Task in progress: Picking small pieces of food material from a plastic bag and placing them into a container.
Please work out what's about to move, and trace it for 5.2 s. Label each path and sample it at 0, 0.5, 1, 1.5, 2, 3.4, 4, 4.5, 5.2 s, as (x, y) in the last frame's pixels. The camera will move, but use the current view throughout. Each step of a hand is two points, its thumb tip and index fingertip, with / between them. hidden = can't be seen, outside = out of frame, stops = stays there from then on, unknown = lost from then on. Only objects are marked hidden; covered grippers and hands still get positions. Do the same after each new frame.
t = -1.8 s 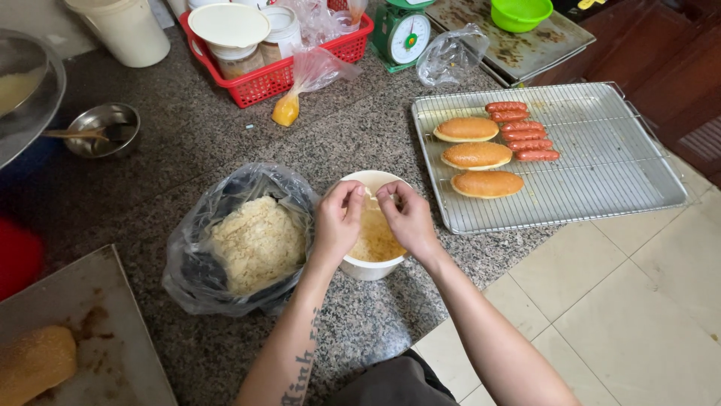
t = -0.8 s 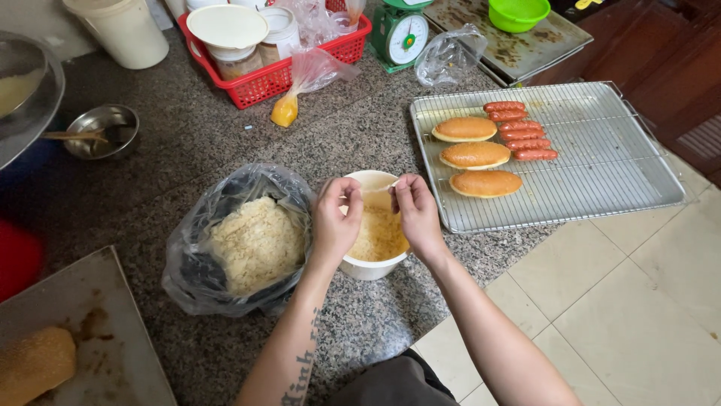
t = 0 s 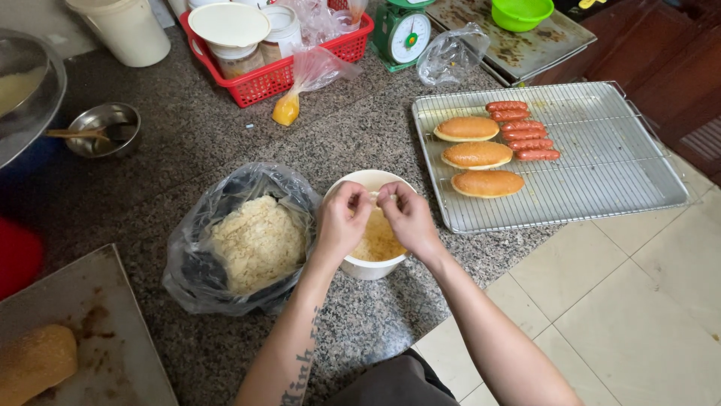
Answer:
small clump of pale meat floss: (375, 195) (377, 190) (380, 189) (374, 196) (393, 197) (382, 196) (384, 196) (376, 198) (373, 195)
right hand: (380, 195)/(377, 195) (385, 189)/(383, 190) (398, 187)/(393, 188) (377, 195)/(379, 192) (383, 202)/(385, 183) (378, 193)/(379, 190) (387, 200)/(376, 175) (376, 195)/(374, 195) (379, 195)/(374, 192)

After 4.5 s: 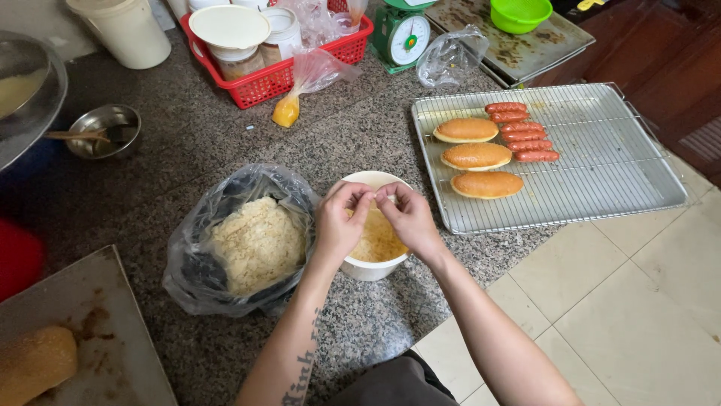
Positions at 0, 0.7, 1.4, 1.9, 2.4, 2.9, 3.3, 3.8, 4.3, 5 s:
small clump of pale meat floss: (376, 197) (373, 195) (375, 196) (394, 196) (379, 199) (376, 195) (376, 196) (391, 198) (377, 197) (376, 199)
right hand: (377, 195)/(375, 195) (379, 194)/(374, 192) (377, 192)/(375, 196) (378, 197)/(381, 189) (385, 203)/(376, 178) (381, 195)/(377, 194) stops

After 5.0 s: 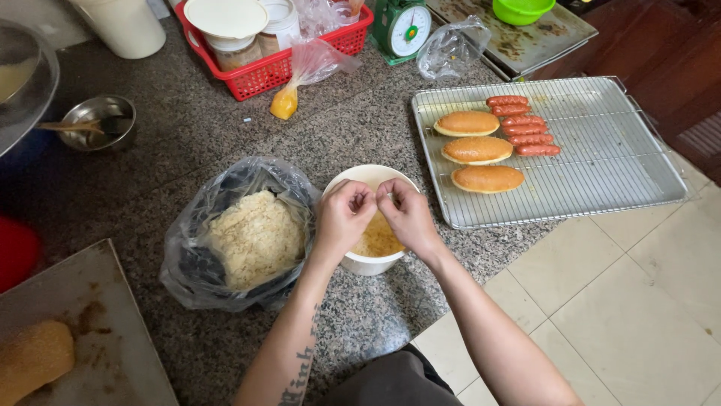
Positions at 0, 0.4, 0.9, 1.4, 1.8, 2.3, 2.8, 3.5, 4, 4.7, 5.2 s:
small clump of pale meat floss: (376, 194) (397, 183) (390, 190) (384, 192) (382, 193) (379, 192) (376, 191) (375, 193) (396, 195) (385, 193) (378, 191)
left hand: (373, 197)/(370, 201) (353, 188)/(353, 189) (368, 196)/(365, 188) (367, 193)/(369, 190) (363, 188)/(364, 188) (367, 190)/(368, 191) (367, 191)/(368, 189) (367, 195)/(367, 196) (362, 190)/(364, 196) (369, 191)/(370, 190) (362, 190)/(366, 188)
right hand: (378, 194)/(376, 194) (403, 181)/(397, 182) (389, 197)/(384, 172) (390, 195)/(385, 166) (388, 192)/(379, 169) (385, 196)/(375, 173) (380, 191)/(375, 193) (380, 192)/(378, 192) (386, 190)/(386, 183) (390, 194)/(384, 177) (391, 190)/(380, 184)

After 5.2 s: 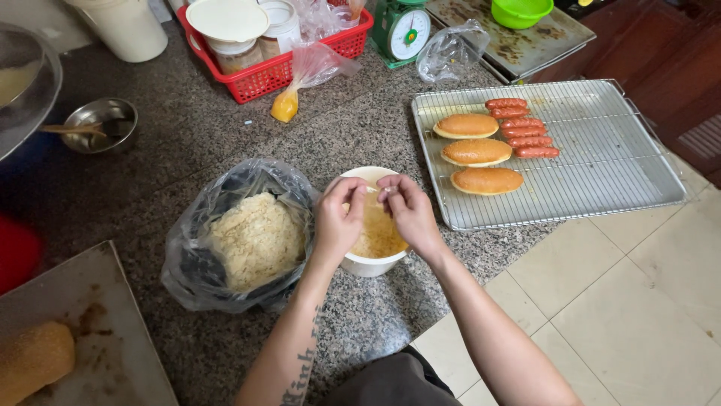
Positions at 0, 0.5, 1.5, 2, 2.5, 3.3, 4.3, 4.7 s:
small clump of pale meat floss: (377, 189) (374, 187) (391, 190) (376, 188) (374, 190) (374, 187) (393, 190) (380, 186)

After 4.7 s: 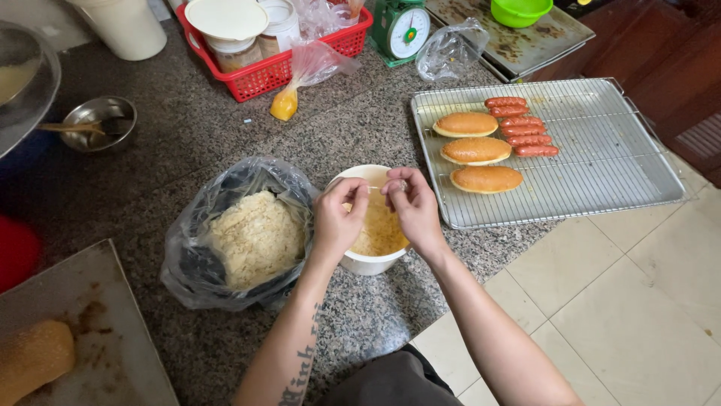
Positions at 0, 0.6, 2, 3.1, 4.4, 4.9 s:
right hand: (393, 185)/(387, 178) (375, 200)/(367, 183) (378, 189)/(378, 186) (388, 183)/(383, 188) (382, 190)/(379, 188) (386, 184)/(383, 184)

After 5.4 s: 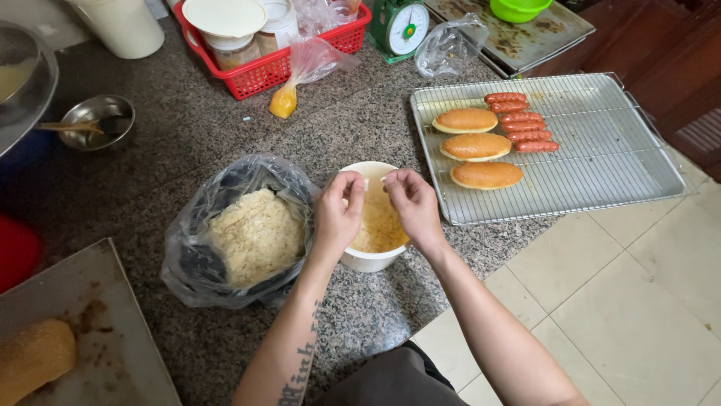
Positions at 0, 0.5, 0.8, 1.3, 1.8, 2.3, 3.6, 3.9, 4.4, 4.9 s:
small clump of pale meat floss: (382, 180) (378, 184) (377, 187) (375, 189) (393, 190) (382, 189) (373, 191) stops
left hand: (360, 182)/(362, 183) (362, 183)/(361, 186) (374, 190)/(372, 192) (372, 191)/(369, 192) (363, 190)/(362, 189) (372, 193)/(372, 189) (367, 193)/(369, 190) (367, 195)/(367, 195) stops
right hand: (390, 179)/(384, 182) (388, 181)/(383, 187) (383, 181)/(378, 187) (380, 185)/(376, 189) (381, 190)/(383, 181) (384, 191)/(376, 171) (377, 190)/(373, 190) (374, 194)/(370, 192) (374, 192)/(374, 192) (384, 188)/(379, 191)

